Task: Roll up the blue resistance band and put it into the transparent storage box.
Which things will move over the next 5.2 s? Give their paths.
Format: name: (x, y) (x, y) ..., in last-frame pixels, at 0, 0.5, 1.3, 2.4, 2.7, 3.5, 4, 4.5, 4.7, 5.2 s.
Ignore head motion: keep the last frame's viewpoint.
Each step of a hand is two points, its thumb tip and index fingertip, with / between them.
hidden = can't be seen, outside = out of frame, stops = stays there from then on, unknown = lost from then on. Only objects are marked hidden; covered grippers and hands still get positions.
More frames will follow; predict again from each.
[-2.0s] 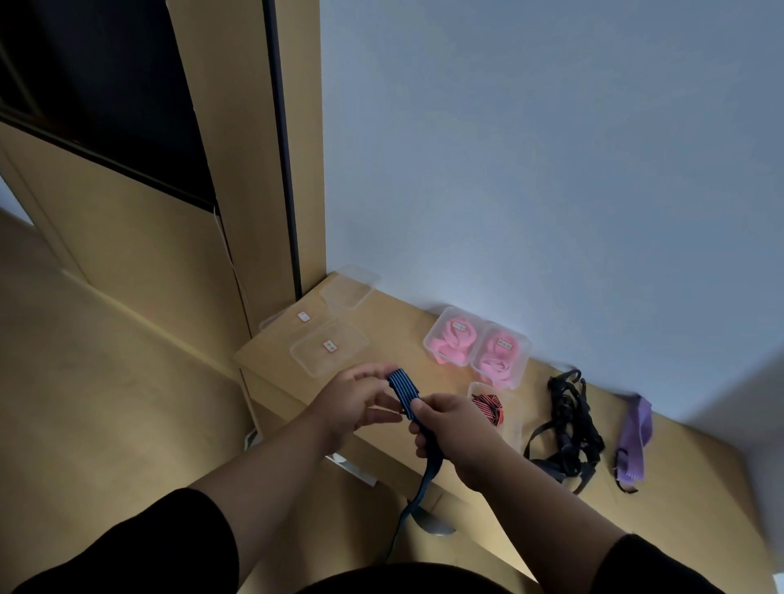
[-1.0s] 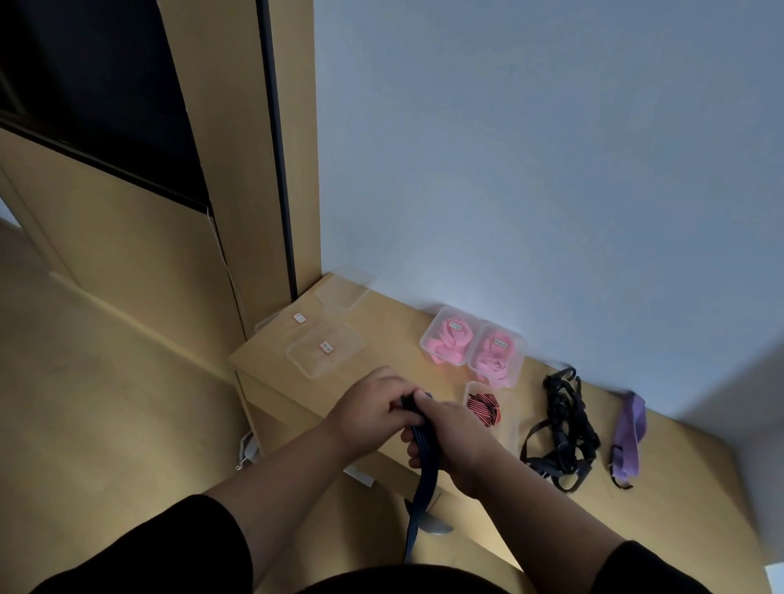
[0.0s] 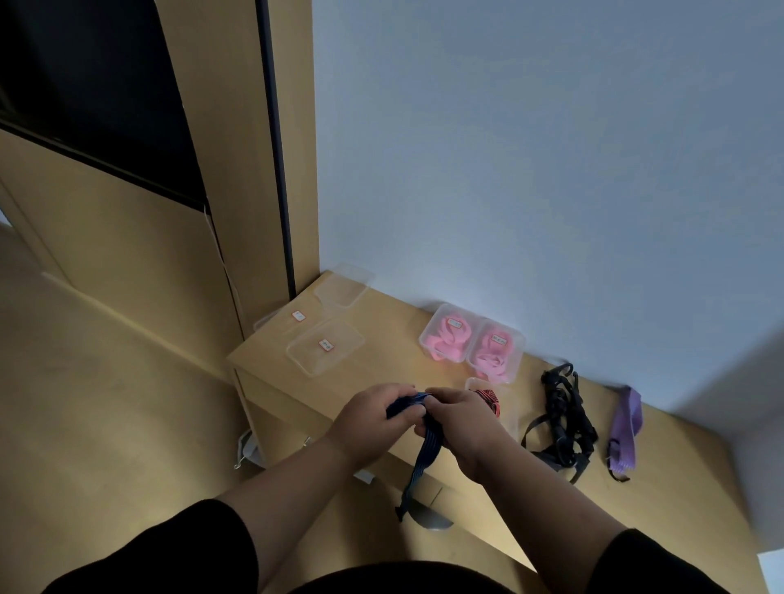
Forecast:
blue striped resistance band: (419, 410) (418, 393) (421, 392) (415, 390) (426, 393) (430, 398) (425, 409) (415, 394) stops
left hand: (416, 402)/(417, 385) (406, 394)/(409, 387) (407, 402)/(414, 400) (401, 390)/(411, 406) (412, 393)/(418, 407) (417, 404)/(420, 405) (415, 408)/(424, 394) (405, 412)/(399, 403) (398, 409)/(388, 410) (393, 407)/(402, 426)
right hand: (428, 400)/(413, 403) (427, 402)/(414, 416) (428, 394)/(415, 409) (424, 377)/(404, 407) (420, 384)/(404, 419) (438, 390)/(416, 416) (428, 384)/(409, 417) (421, 404)/(406, 424) (401, 411)/(397, 430) (411, 410)/(395, 423)

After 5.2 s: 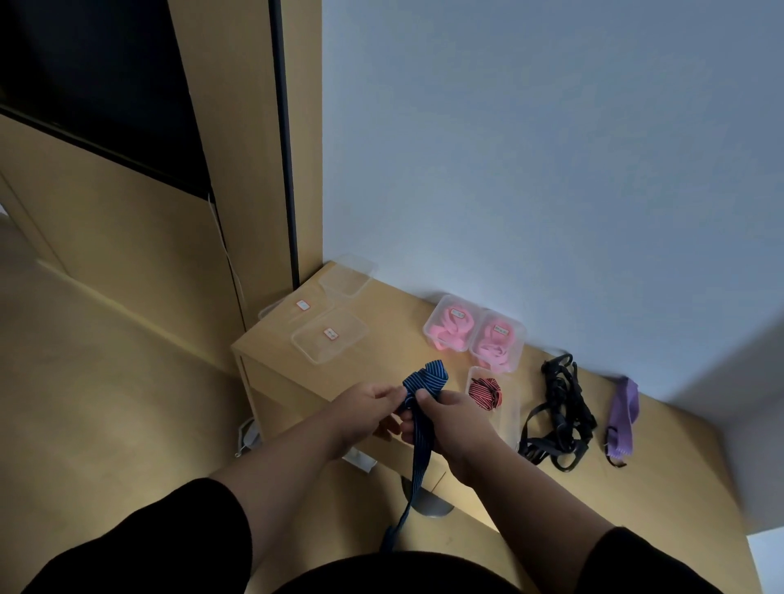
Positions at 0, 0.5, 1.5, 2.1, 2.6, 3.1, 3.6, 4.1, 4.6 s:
blue striped resistance band: (425, 382) (418, 383) (407, 400) (401, 391) (406, 394) (415, 414) (405, 391) (408, 387) (395, 381)
left hand: (403, 390)/(411, 409) (396, 389)/(394, 386) (393, 407)/(408, 393) (393, 399)/(400, 378) (407, 398)/(407, 377) (400, 412)/(419, 390) (413, 394)/(404, 391) (416, 394)/(405, 372) (403, 385)/(389, 366)
right hand: (421, 393)/(405, 405) (411, 377)/(401, 398) (415, 378)/(402, 408) (408, 384)/(399, 409) (418, 397)/(411, 406) (419, 383)/(407, 417) (417, 391)/(403, 412) (412, 433)/(406, 434) (412, 400)/(427, 379)

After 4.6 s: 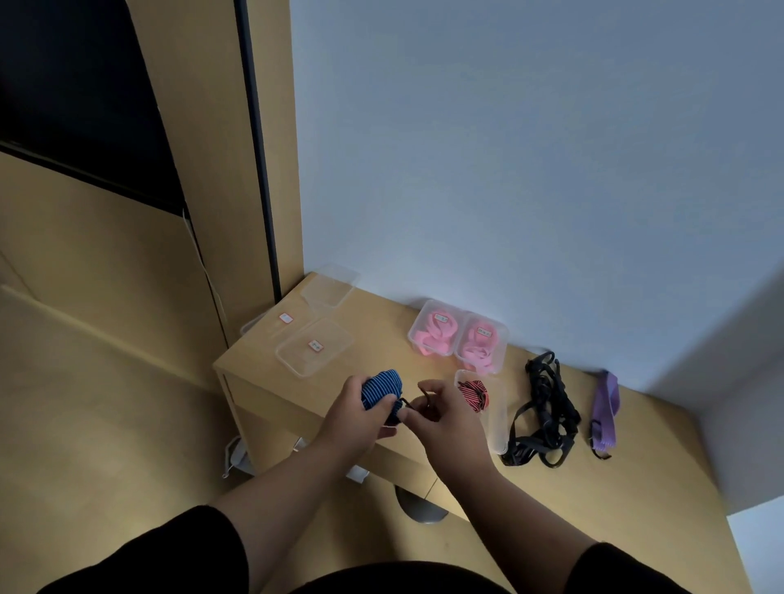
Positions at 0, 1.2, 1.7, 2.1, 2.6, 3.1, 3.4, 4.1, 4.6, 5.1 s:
blue striped resistance band: (382, 391) (387, 397) (415, 406) (414, 408) (409, 408) (438, 412) (467, 398) (490, 372) (471, 361) (481, 343)
left hand: (391, 395)/(376, 376) (393, 402)/(379, 395) (401, 416)/(403, 392) (408, 417)/(411, 400) (421, 409)/(419, 407) (436, 416)/(448, 387) (458, 405)/(466, 384) (486, 379)/(481, 366) (467, 372)/(465, 361) (472, 342)/(474, 340)
right hand: (401, 409)/(414, 388) (402, 403)/(404, 411) (422, 420)/(427, 368) (422, 435)/(435, 362) (416, 437)/(425, 367) (437, 429)/(455, 378) (473, 414)/(471, 385) (502, 377)/(497, 381) (477, 378)/(475, 376) (477, 352)/(468, 363)

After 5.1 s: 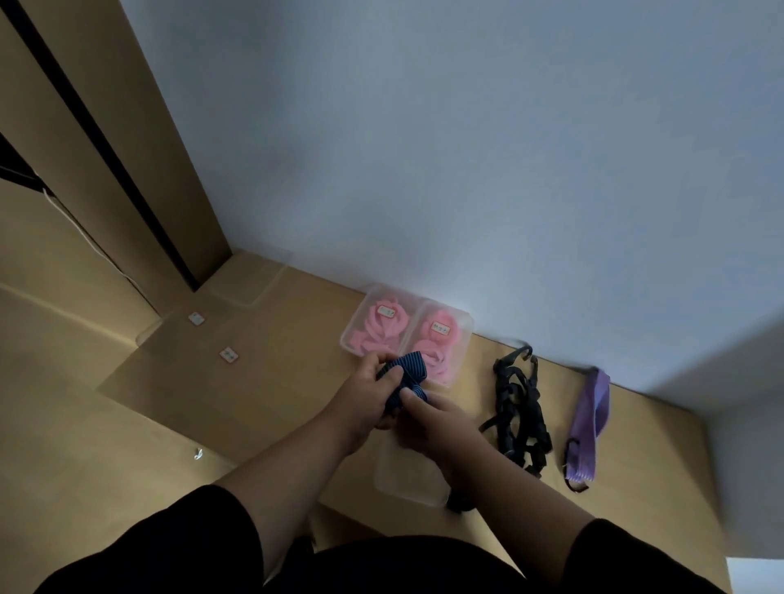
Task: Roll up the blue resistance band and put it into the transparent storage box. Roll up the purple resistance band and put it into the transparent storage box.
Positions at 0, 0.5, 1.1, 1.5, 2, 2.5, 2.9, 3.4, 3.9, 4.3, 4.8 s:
blue striped resistance band: (407, 375) (419, 398) (421, 433) (419, 439) (424, 432) (426, 435) stops
purple resistance band: (587, 429) (587, 429) (587, 429) (587, 429) (587, 429) (587, 429) (587, 423) (576, 414) (613, 398) (625, 391) (599, 421)
left hand: (399, 369)/(404, 364) (411, 392)/(421, 387) (428, 450)/(430, 426) (415, 453)/(401, 446) (417, 437)/(410, 410) (479, 428)/(475, 406) (528, 436)/(532, 424) (543, 427)/(545, 427) (586, 425)/(596, 408) (623, 409)/(630, 360) (632, 391)/(637, 385)
right hand: (397, 392)/(392, 399) (409, 422)/(403, 421) (416, 453)/(417, 406) (426, 452)/(425, 413) (438, 450)/(441, 408) (561, 445)/(569, 423) (572, 456)/(595, 458) (581, 452)/(583, 440) (616, 424)/(611, 425) (678, 371)/(629, 391) (729, 396)/(653, 405)

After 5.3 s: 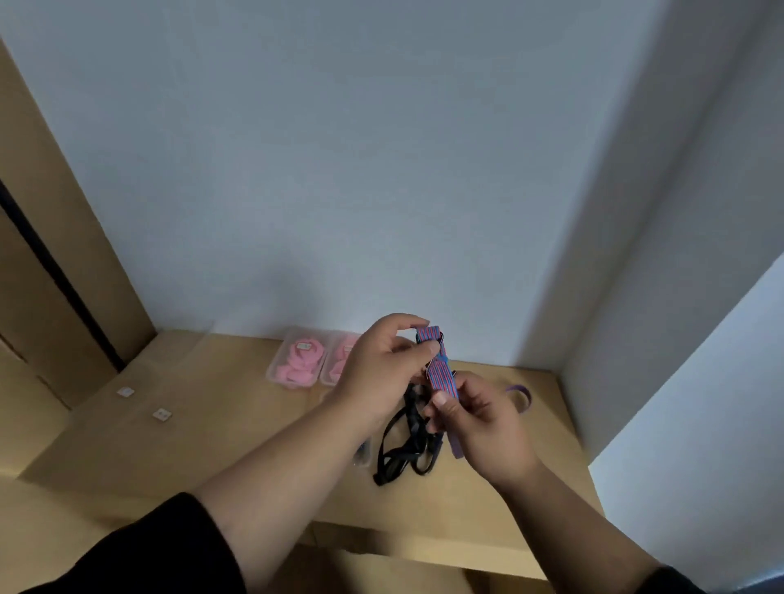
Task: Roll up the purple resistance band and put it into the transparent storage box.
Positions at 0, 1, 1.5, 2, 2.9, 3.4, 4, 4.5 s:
purple resistance band: (439, 371) (387, 500) (384, 459) (369, 461) (338, 492) (344, 550) (327, 545) (321, 558)
left hand: (441, 344)/(437, 329) (382, 444)/(394, 462) (377, 406)/(392, 406) (376, 431)/(381, 438) (337, 438)/(354, 457) (344, 515)/(344, 500) (314, 527)/(340, 507) (324, 553)/(345, 532)
right hand: (435, 394)/(433, 405) (390, 534)/(391, 525) (387, 473)/(384, 484) (375, 473)/(361, 460) (349, 476)/(353, 501) (347, 503)/(339, 493) (344, 536)/(326, 486) (345, 508)/(322, 499)

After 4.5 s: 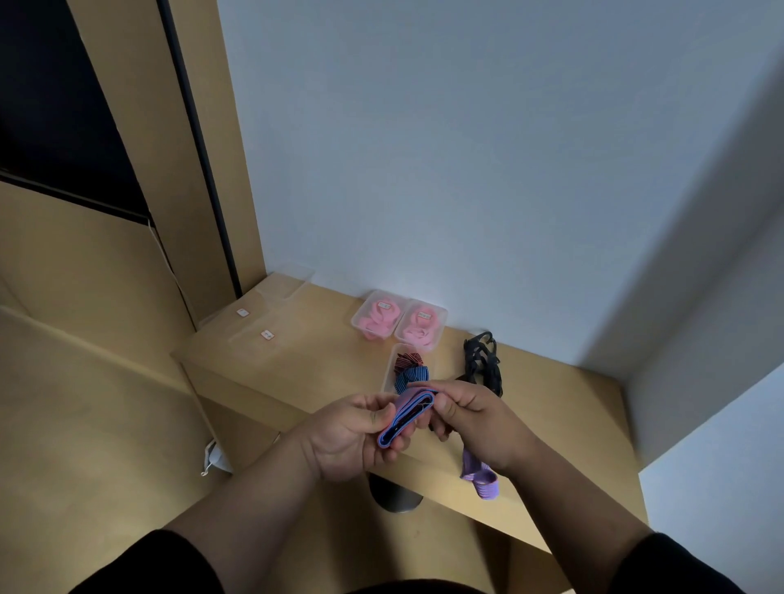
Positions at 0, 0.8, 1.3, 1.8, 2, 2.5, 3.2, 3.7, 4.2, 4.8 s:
purple resistance band: (407, 414) (432, 412) (407, 397) (389, 396) (383, 400) (371, 395) (373, 392) (368, 400) (372, 395) (359, 406)
left hand: (409, 413)/(421, 412) (404, 398)/(424, 387) (394, 390)/(396, 409) (368, 399)/(378, 386) (355, 401)/(371, 379) (354, 403)/(357, 405) (346, 420)/(361, 388) (348, 408)/(350, 407) (357, 426)/(360, 410) (340, 417)/(338, 418)
right hand: (428, 389)/(406, 388) (432, 365)/(404, 407) (412, 390)/(391, 396) (383, 400)/(371, 416) (396, 375)/(367, 421) (379, 394)/(359, 421) (373, 396)/(360, 413) (357, 402)/(350, 433) (371, 388)/(353, 418) (354, 406)/(347, 438)

